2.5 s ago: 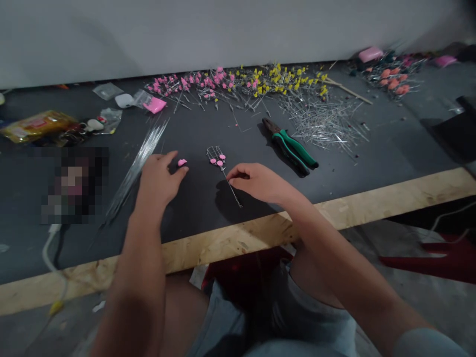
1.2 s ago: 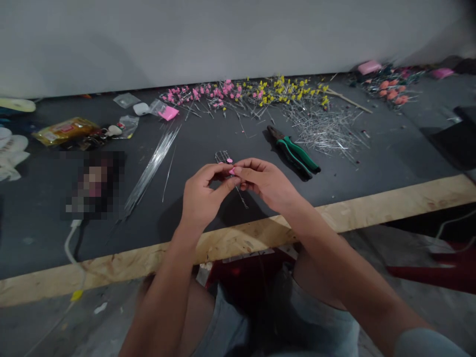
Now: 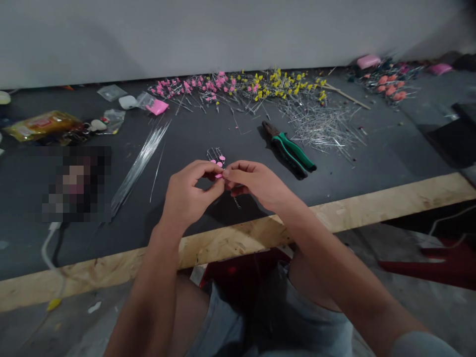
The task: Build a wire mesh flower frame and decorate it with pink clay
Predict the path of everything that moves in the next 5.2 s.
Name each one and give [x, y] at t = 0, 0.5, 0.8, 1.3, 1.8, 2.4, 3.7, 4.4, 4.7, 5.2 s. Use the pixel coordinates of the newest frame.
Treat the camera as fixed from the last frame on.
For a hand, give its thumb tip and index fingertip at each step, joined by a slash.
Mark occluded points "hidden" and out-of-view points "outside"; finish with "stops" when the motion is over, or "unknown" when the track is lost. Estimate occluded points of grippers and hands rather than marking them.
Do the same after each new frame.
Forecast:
pink clay lump: [219, 176] [218, 175] [202, 173] [208, 178] [210, 177] [211, 176] [205, 172] [200, 175] [199, 176] [210, 175]
left hand: [219, 180]/[224, 174] [218, 180]/[225, 173] [205, 177]/[210, 171] [217, 182]/[217, 177] [216, 180]/[219, 175] [218, 179]/[218, 171] [216, 174]/[211, 172] [202, 173]/[204, 171] [212, 177]/[209, 173] [224, 179]/[227, 173]

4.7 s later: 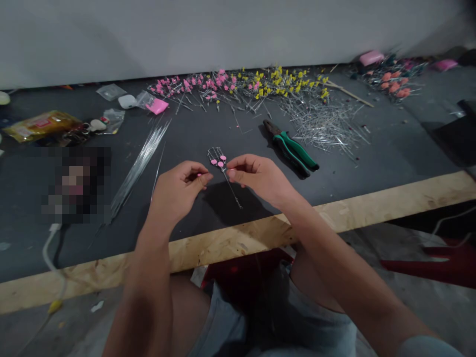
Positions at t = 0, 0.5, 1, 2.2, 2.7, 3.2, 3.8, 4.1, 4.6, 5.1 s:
pink clay lump: [199, 176] [211, 175] [224, 174] [214, 176] [215, 161] [222, 157] [222, 157] [214, 160] [203, 165] [195, 168]
left hand: [213, 177]/[210, 173] [225, 179]/[228, 172] [225, 178]/[226, 170] [223, 177]/[227, 169] [214, 164]/[214, 160] [223, 159]/[222, 158] [220, 160]/[221, 155] [229, 176]/[234, 169] [202, 163]/[207, 162] [201, 171]/[200, 170]
right hand: [227, 173]/[227, 170] [224, 173]/[226, 182] [226, 172]/[227, 181] [226, 171]/[228, 177] [222, 180]/[224, 185] [223, 170]/[228, 175] [228, 164]/[224, 170] [230, 168]/[227, 175] [242, 167]/[240, 167] [246, 173]/[247, 170]

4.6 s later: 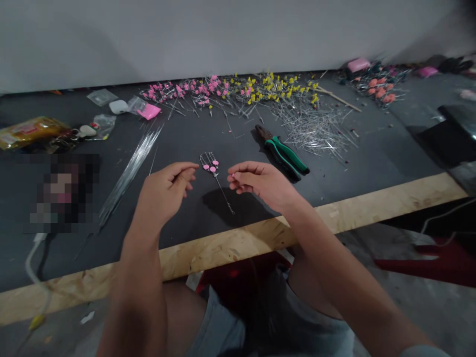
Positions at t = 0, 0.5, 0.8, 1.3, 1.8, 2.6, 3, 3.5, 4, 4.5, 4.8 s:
pink clay lump: [193, 172] [186, 175] [182, 176] [179, 177] [179, 177] [180, 178] [181, 164] [180, 142] stops
wire flower frame with pink dots: [215, 175] [215, 175] [215, 175] [215, 175] [213, 168] [221, 162] stops
left hand: [194, 170]/[199, 168] [193, 177]/[192, 176] [183, 177]/[187, 173] [222, 196]/[221, 188] [231, 205]/[236, 204] [183, 178]/[184, 172] [184, 167]/[185, 164] [176, 137]/[172, 135] [243, 205]/[238, 195] [220, 188]/[222, 184] [186, 169]/[190, 167]
right hand: [232, 174]/[230, 174] [237, 180]/[238, 177] [235, 179]/[237, 179] [247, 176]/[250, 175] [262, 177]/[264, 178] [257, 188]/[255, 187] [255, 184]/[251, 183] [243, 186]/[245, 187] [227, 194]/[237, 200] [228, 183]/[225, 196] [242, 177]/[239, 186]

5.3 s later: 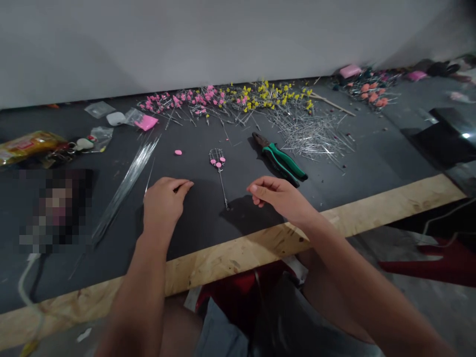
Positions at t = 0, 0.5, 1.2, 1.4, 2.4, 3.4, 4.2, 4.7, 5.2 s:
left hand: [190, 182]/[190, 183] [184, 181]/[184, 180] [185, 181]/[184, 181] [184, 183]/[184, 180] [197, 193]/[185, 178] [196, 199]/[176, 184] [189, 199]/[169, 185] [175, 191]/[171, 186] [177, 190]/[178, 192]
right hand: [250, 188]/[249, 193] [248, 185]/[248, 190] [254, 174]/[254, 180] [247, 177]/[247, 182] [237, 178]/[236, 182] [235, 178]/[233, 184] [236, 177]/[234, 183] stops

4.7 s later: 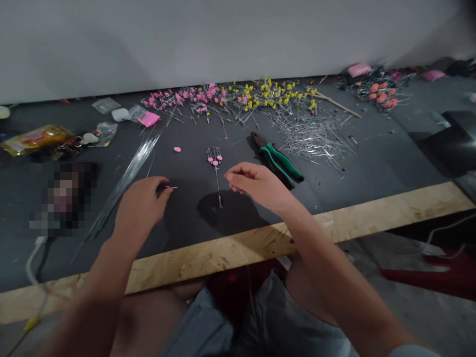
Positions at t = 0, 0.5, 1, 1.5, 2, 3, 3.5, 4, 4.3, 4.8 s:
thin pink clay strip: [172, 187] [174, 186] [187, 186] [185, 188] stops
left hand: [171, 187]/[168, 183] [172, 186]/[174, 188] [185, 188]/[188, 188] [186, 196]/[185, 187] [185, 199]/[177, 181] [186, 202]/[181, 189] [184, 200]/[181, 187] [184, 201]/[184, 188] [185, 201]/[185, 186] [187, 202]/[189, 188]
right hand: [227, 176]/[227, 181] [228, 175]/[227, 180] [228, 175]/[227, 181] [228, 175]/[227, 180] [229, 175]/[228, 180] [232, 170]/[232, 175] [233, 169]/[233, 174] [235, 169]/[235, 174] [239, 170]/[238, 175] [246, 171]/[244, 176]

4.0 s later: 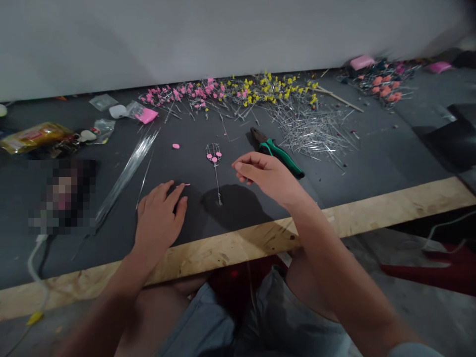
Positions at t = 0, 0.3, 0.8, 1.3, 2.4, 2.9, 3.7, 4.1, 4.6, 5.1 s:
right hand: [234, 165]/[233, 170] [237, 166]/[237, 171] [245, 168]/[243, 173] [245, 167]/[242, 172] [245, 166]/[243, 171] [247, 166]/[244, 173] [246, 166]/[244, 171] [245, 164]/[244, 169] [241, 161]/[238, 166] [233, 164]/[233, 170]

